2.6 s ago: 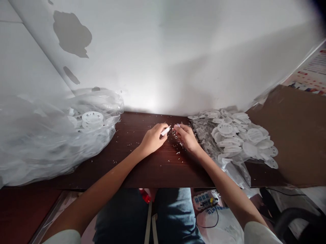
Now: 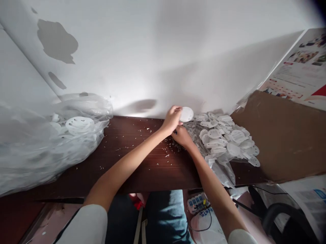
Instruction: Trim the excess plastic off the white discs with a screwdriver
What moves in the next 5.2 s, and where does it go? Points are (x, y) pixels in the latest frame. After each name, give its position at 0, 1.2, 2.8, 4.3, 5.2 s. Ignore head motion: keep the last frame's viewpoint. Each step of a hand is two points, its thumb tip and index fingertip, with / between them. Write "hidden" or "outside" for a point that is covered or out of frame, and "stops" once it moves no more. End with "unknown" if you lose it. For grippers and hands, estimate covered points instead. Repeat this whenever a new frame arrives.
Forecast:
white plastic disc: (186, 115) (156, 143) (156, 144) (160, 133) (155, 128)
small purple-handled screwdriver: (175, 131) (165, 133) (163, 136) (167, 141) (167, 139)
left hand: (182, 109)/(183, 109) (153, 124)/(161, 141) (159, 127)/(159, 140) (161, 133)/(160, 134) (158, 130)/(158, 129)
right hand: (170, 131)/(169, 129) (160, 136)/(162, 134) (158, 139)/(159, 140) (160, 135)/(163, 135) (167, 137)/(162, 134)

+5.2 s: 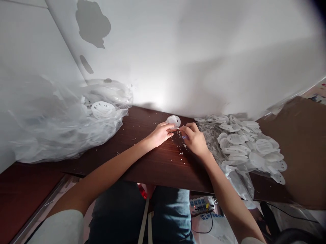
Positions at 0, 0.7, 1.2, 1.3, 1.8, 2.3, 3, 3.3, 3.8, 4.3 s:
white plastic disc: (174, 122) (172, 123) (173, 126) (174, 127) (173, 125) (166, 121) (178, 136) (174, 131) stops
small purple-handled screwdriver: (183, 135) (180, 129) (180, 129) (180, 129) (181, 130) (200, 125) (187, 130) (196, 130) (189, 135) (199, 134)
left hand: (176, 125)/(175, 124) (177, 127)/(173, 123) (175, 130)/(170, 129) (175, 130)/(171, 129) (176, 130)/(173, 128) (173, 124)/(168, 120) (173, 137)/(178, 137) (169, 132)/(174, 131) (170, 134)/(174, 134) (171, 134)/(175, 134)
right hand: (184, 134)/(179, 129) (179, 131)/(176, 131) (179, 132)/(175, 132) (179, 132)/(176, 132) (179, 130)/(176, 132) (194, 127)/(194, 127) (185, 130)/(184, 130) (191, 131)/(192, 133) (186, 137)/(186, 137) (190, 137)/(193, 139)

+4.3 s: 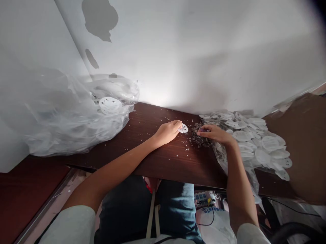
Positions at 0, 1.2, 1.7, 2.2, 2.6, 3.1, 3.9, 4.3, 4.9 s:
white plastic disc: (182, 128) (184, 129) (184, 129) (184, 130) (184, 130) (185, 127) (185, 130) (185, 131) (187, 132)
small purple-handled screwdriver: (205, 130) (207, 131) (205, 135) (200, 131) (201, 130) (206, 126) (200, 129) (201, 126) (199, 122)
right hand: (196, 133)/(199, 135) (203, 134)/(203, 136) (202, 139)/(204, 141) (196, 134)/(198, 136) (198, 132)/(200, 134) (203, 127)/(203, 130) (197, 130)/(196, 131) (197, 128)/(198, 128) (193, 124)/(192, 124)

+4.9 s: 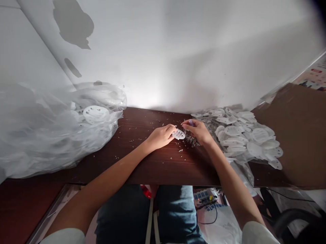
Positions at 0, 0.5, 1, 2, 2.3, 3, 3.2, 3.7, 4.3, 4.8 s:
white plastic disc: (179, 134) (175, 128) (175, 128) (178, 133) (180, 135) (180, 135) (180, 135) (178, 134) (178, 136) (180, 138)
small purple-handled screwdriver: (190, 123) (194, 131) (185, 132) (190, 124) (188, 124) (186, 127) (185, 128) (184, 127) (184, 127) (186, 123)
left hand: (172, 134)/(175, 133) (169, 130)/(171, 129) (169, 129)/(170, 128) (172, 134)/(175, 134) (173, 134)/(175, 135) (173, 134)/(176, 134) (172, 134)/(176, 134) (172, 133)/(176, 131) (174, 134)/(177, 133) (175, 136)/(179, 136)
right hand: (184, 125)/(183, 125) (189, 136)/(187, 135) (182, 134)/(181, 134) (185, 126)/(185, 127) (182, 127)/(182, 127) (177, 130)/(179, 131) (177, 130)/(178, 130) (179, 130)/(180, 133) (179, 130)/(181, 134) (183, 123)/(183, 127)

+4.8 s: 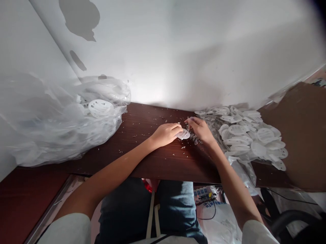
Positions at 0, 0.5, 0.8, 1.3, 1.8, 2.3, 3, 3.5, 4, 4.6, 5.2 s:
white plastic disc: (183, 134) (187, 141) (187, 140) (188, 140) (188, 140) (188, 140) (188, 134) (172, 117) (172, 116) (171, 118) (172, 119)
small purple-handled screwdriver: (190, 120) (208, 116) (202, 117) (199, 121) (198, 121) (197, 122) (210, 115) (181, 123) (182, 126) (182, 127) (179, 126)
left hand: (178, 132)/(181, 133) (182, 139)/(188, 137) (182, 139)/(188, 137) (182, 139)/(187, 137) (182, 139)/(187, 137) (183, 139)/(187, 137) (185, 138)/(185, 134) (177, 121)/(173, 116) (176, 122)/(171, 117) stops
right hand: (187, 119)/(186, 124) (215, 109)/(206, 124) (208, 111)/(199, 123) (204, 114)/(196, 124) (203, 114)/(195, 124) (202, 115)/(195, 125) (219, 111)/(204, 121) (181, 125)/(180, 125) (179, 126)/(179, 125) (180, 126)/(179, 124) (178, 126)/(177, 128)

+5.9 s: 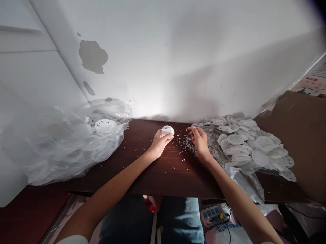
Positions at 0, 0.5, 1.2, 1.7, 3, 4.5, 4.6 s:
white plastic disc: (167, 131) (168, 132) (155, 120) (108, 121) (110, 123) stops
small purple-handled screwdriver: (180, 137) (181, 136) (196, 126) hidden (197, 126) (196, 132) (196, 132)
left hand: (173, 134)/(169, 130) (174, 135)/(169, 131) (160, 124)/(157, 118) (114, 121)/(106, 121) (170, 131)/(168, 130) (171, 135)/(172, 129) (172, 135)/(173, 129)

